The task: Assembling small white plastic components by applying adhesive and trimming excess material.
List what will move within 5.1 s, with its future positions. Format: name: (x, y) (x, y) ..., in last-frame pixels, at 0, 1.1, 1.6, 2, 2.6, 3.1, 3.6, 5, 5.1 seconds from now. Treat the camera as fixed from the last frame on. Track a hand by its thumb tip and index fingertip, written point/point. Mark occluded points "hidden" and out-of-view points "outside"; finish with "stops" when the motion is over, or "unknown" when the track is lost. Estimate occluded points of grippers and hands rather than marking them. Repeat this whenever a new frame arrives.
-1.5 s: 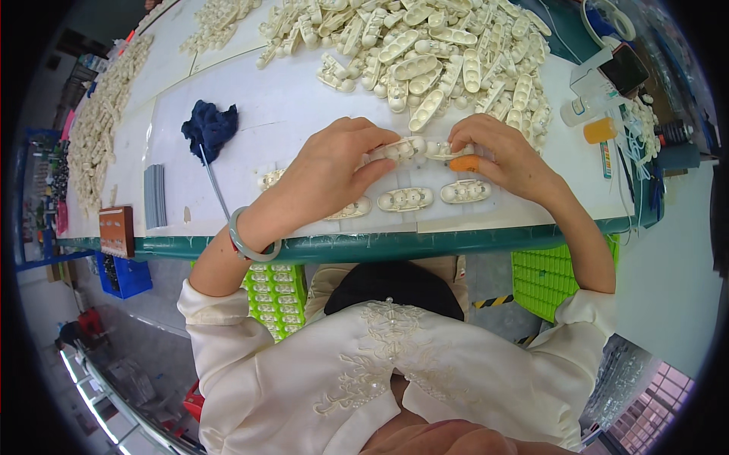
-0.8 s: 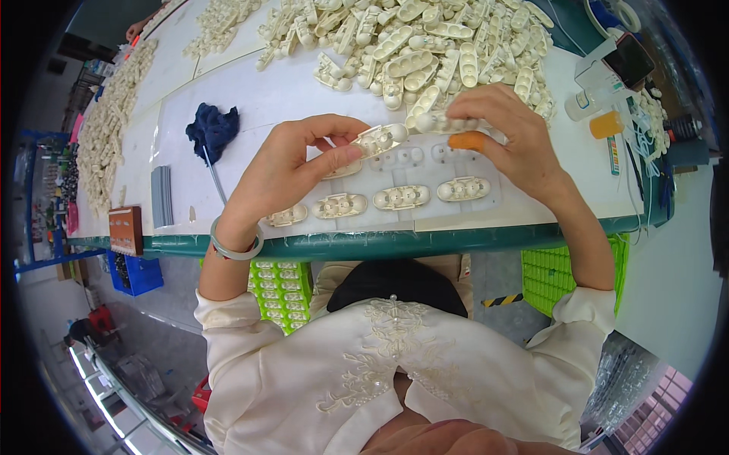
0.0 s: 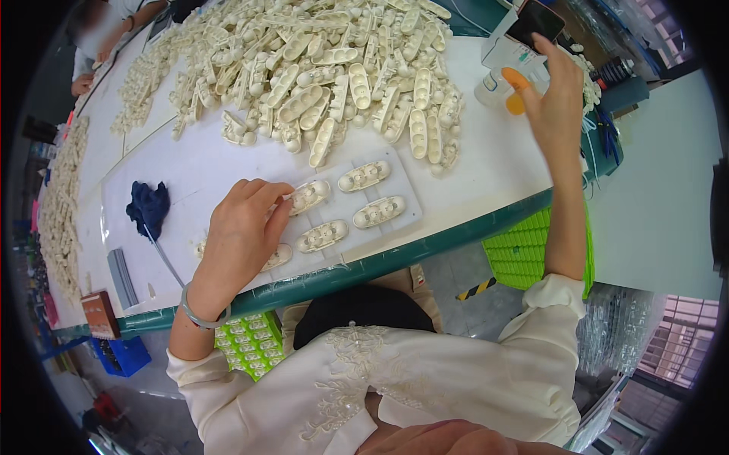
clear glue bottle with green needle tip: (494, 88) (477, 233) (490, 262) (468, 262) (469, 252) (461, 253) stops
colorful lighter: (540, 123) (540, 123) (540, 123) (534, 120) (508, 252) (485, 245) (484, 249) stops
left hand: (286, 209)/(288, 199) (489, 265)/(484, 205) (498, 273)/(499, 253) (475, 273)/(472, 262) (476, 257)/(471, 254) (469, 254)/(464, 251) stops
right hand: (520, 72)/(538, 40) (467, 264)/(481, 209) (552, 138)/(559, 124) (533, 128)/(538, 121) (517, 246)/(499, 256) (497, 243)/(478, 252) (495, 248)/(478, 254) stops

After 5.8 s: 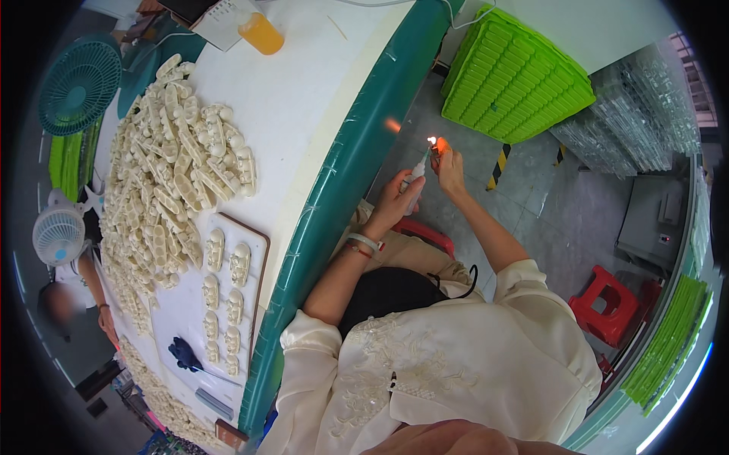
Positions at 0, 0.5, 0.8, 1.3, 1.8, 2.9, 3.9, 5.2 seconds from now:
clear glue bottle with green needle tip: (413, 182) (414, 181) (414, 181) (415, 180) (414, 180) (412, 178) (417, 173) (329, 255)
colorful lighter: (436, 157) (436, 157) (436, 158) (436, 158) (436, 157) (449, 40) outside (347, 7)
right hand: (443, 145)/(438, 167) (443, 144)/(436, 165) (444, 146)/(436, 165) (442, 146)/(433, 164) (443, 148)/(434, 165) (461, 52)/(463, 35) outside (350, 284)/(331, 225)

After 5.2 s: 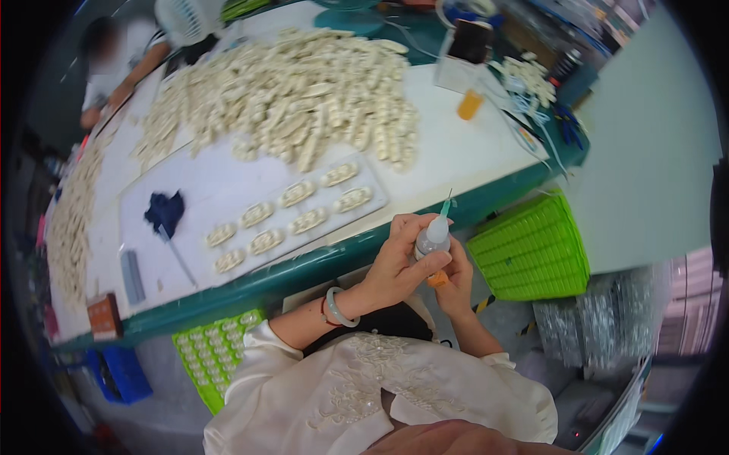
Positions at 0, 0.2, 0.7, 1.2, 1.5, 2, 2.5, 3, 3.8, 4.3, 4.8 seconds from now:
clear glue bottle with green needle tip: (433, 241) (385, 247) (307, 227) (359, 15) (361, 18) (246, 33) (251, 24) (343, 11) (361, 13) outside (354, 99)
left hand: (436, 254)/(441, 221) (385, 260)/(387, 224) (294, 240)/(288, 198) (136, 189)/(131, 179) (141, 189)/(141, 184) (154, 190)/(154, 187) (161, 190)/(161, 188) (175, 188)/(173, 184) (181, 192)/(179, 187) (186, 186)/(183, 183) (180, 186)/(178, 181)
right hand: (426, 269)/(437, 229) (381, 280)/(387, 249) (318, 260)/(316, 225) (346, 23)/(359, 20) (347, 24)/(362, 26) (239, 47)/(251, 36) (242, 38)/(261, 30) (323, 15)/(350, 22) (342, 14)/(364, 25) (338, 0)/(351, 6) (376, 83)/(347, 97)

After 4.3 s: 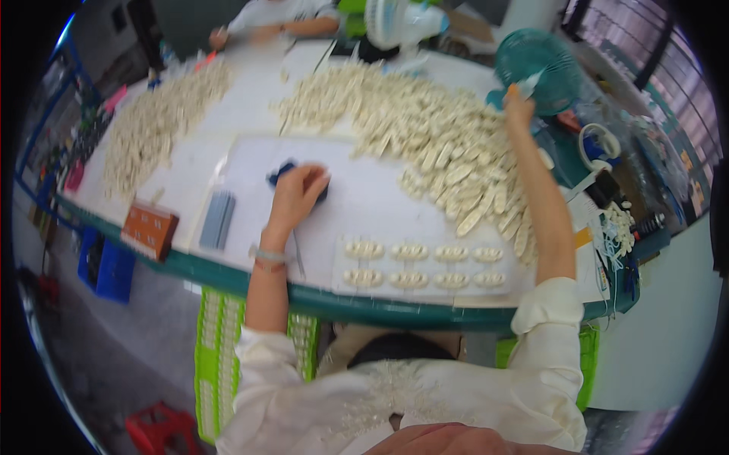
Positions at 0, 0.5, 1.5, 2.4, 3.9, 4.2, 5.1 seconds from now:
clear glue bottle with green needle tip: (524, 90) (529, 202) (543, 223) (532, 231) (423, 231) (425, 231) (433, 244)
left hand: (321, 180)/(317, 174) (320, 179)/(316, 172) (445, 258)/(449, 235) (426, 250)/(435, 225) (331, 178)/(327, 174) stops
right hand: (506, 86)/(511, 95) (552, 201)/(524, 197) (561, 229)/(553, 222) (556, 237)/(542, 224) (412, 227)/(416, 210) (415, 226)/(419, 210) (412, 253)/(435, 222)

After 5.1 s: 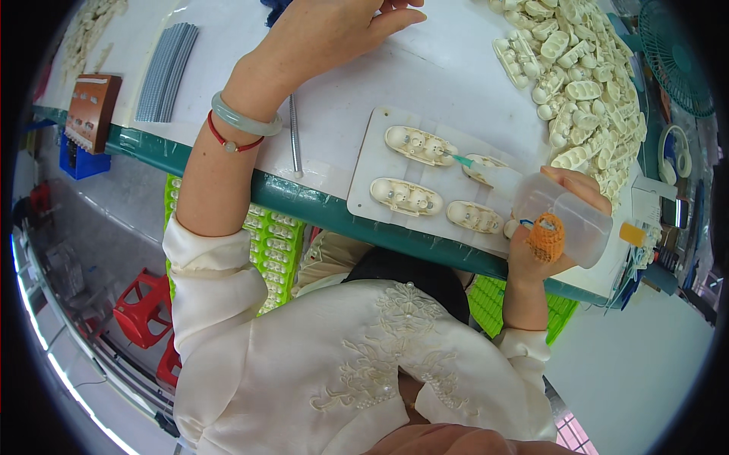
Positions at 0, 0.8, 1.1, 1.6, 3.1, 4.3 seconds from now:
clear glue bottle with green needle tip: (556, 216) (577, 244) (586, 255) (577, 249) (592, 270) (601, 283)
left hand: (415, 12)/(409, 0) (406, 20)/(406, 5) (402, 19)/(400, 6) (400, 15)/(398, 2) (381, 8)/outside unknown
right hand: (523, 213)/(569, 178) (554, 233)/(585, 215) (572, 248)/(590, 223) (557, 235)/(589, 224) (597, 273)/(602, 249) (607, 286)/(608, 270)

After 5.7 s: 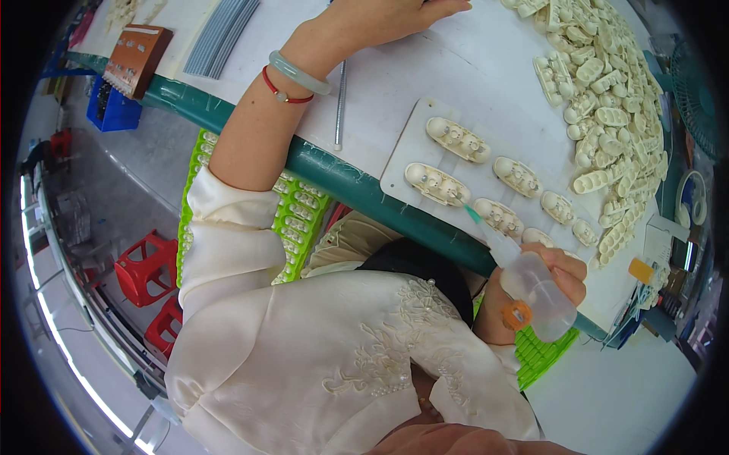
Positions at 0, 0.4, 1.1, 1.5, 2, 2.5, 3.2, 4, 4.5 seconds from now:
clear glue bottle with green needle tip: (534, 292) (531, 286) (555, 304) (561, 312) (558, 307) (574, 320) (576, 323) (586, 329) (585, 333)
left hand: (462, 1)/outside (467, 3)/outside (454, 1)/outside (460, 4)/outside (442, 6)/outside (434, 2)/outside (431, 2)/outside outside outside
right hand: (509, 263)/(551, 269) (508, 273)/(548, 267) (541, 283)/(565, 287) (553, 309)/(571, 294) (552, 297)/(572, 291) (568, 327)/(584, 301) (565, 332)/(584, 305) (582, 328)/(591, 314) (586, 342)/(590, 323)

